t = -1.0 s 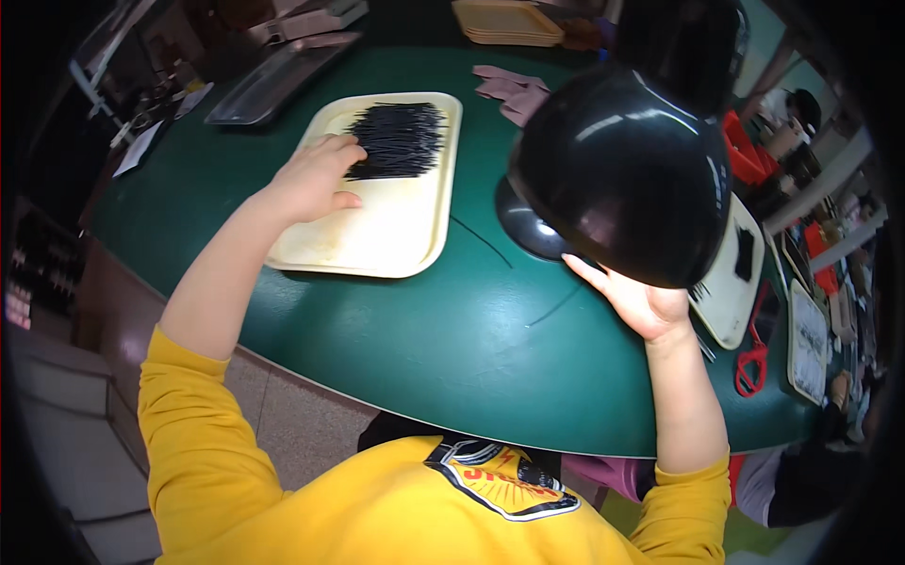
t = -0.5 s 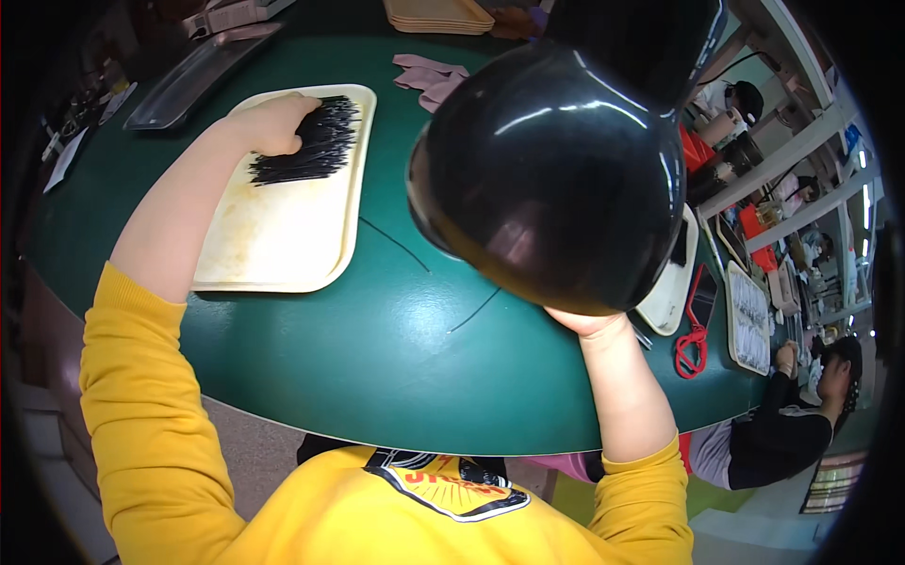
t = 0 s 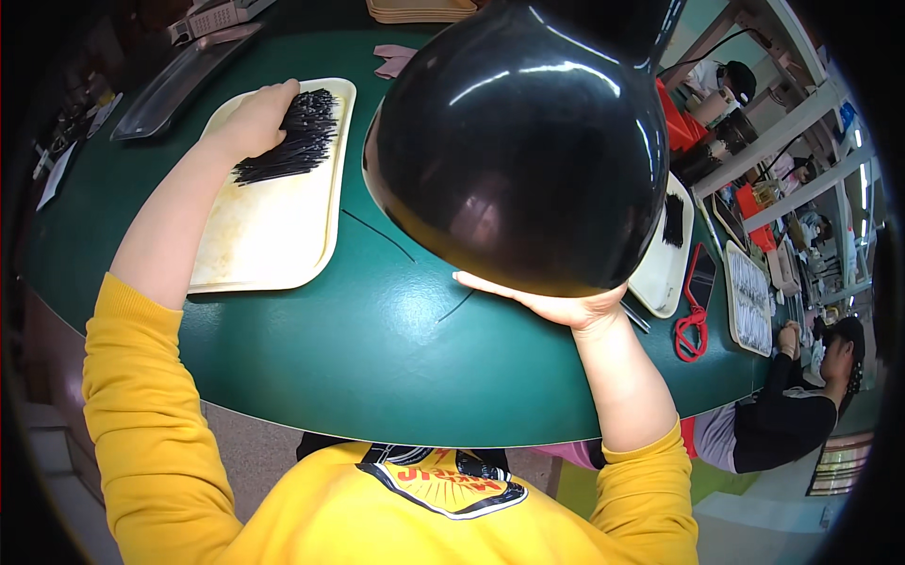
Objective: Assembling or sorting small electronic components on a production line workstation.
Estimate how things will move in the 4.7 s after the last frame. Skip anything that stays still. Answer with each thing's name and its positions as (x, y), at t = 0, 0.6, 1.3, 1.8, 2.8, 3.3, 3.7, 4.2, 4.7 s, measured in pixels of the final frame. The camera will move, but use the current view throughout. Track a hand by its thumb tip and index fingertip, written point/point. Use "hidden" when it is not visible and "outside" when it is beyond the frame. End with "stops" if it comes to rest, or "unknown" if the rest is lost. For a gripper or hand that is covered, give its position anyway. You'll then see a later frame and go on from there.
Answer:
bundle of thin black wires: (300, 113) (279, 112) (259, 84) (266, 155) (413, 281) (404, 291) (392, 313) (418, 298) (415, 312)
left hand: (281, 132)/(291, 99) (267, 128)/(279, 103) (260, 100)/(256, 66) (321, 131)/(311, 144) (454, 303)/(448, 277) (448, 319)/(441, 280) (433, 329)/(447, 295) (459, 308)/(455, 292) (445, 295)/(465, 291)
right hand: (582, 195)/(512, 167) (536, 222)/(521, 223) (544, 209)/(513, 188) (538, 225)/(513, 216) (436, 347)/(426, 274) (435, 372)/(429, 286) (417, 371)/(400, 282) (395, 363)/(385, 318) (393, 363)/(378, 373)

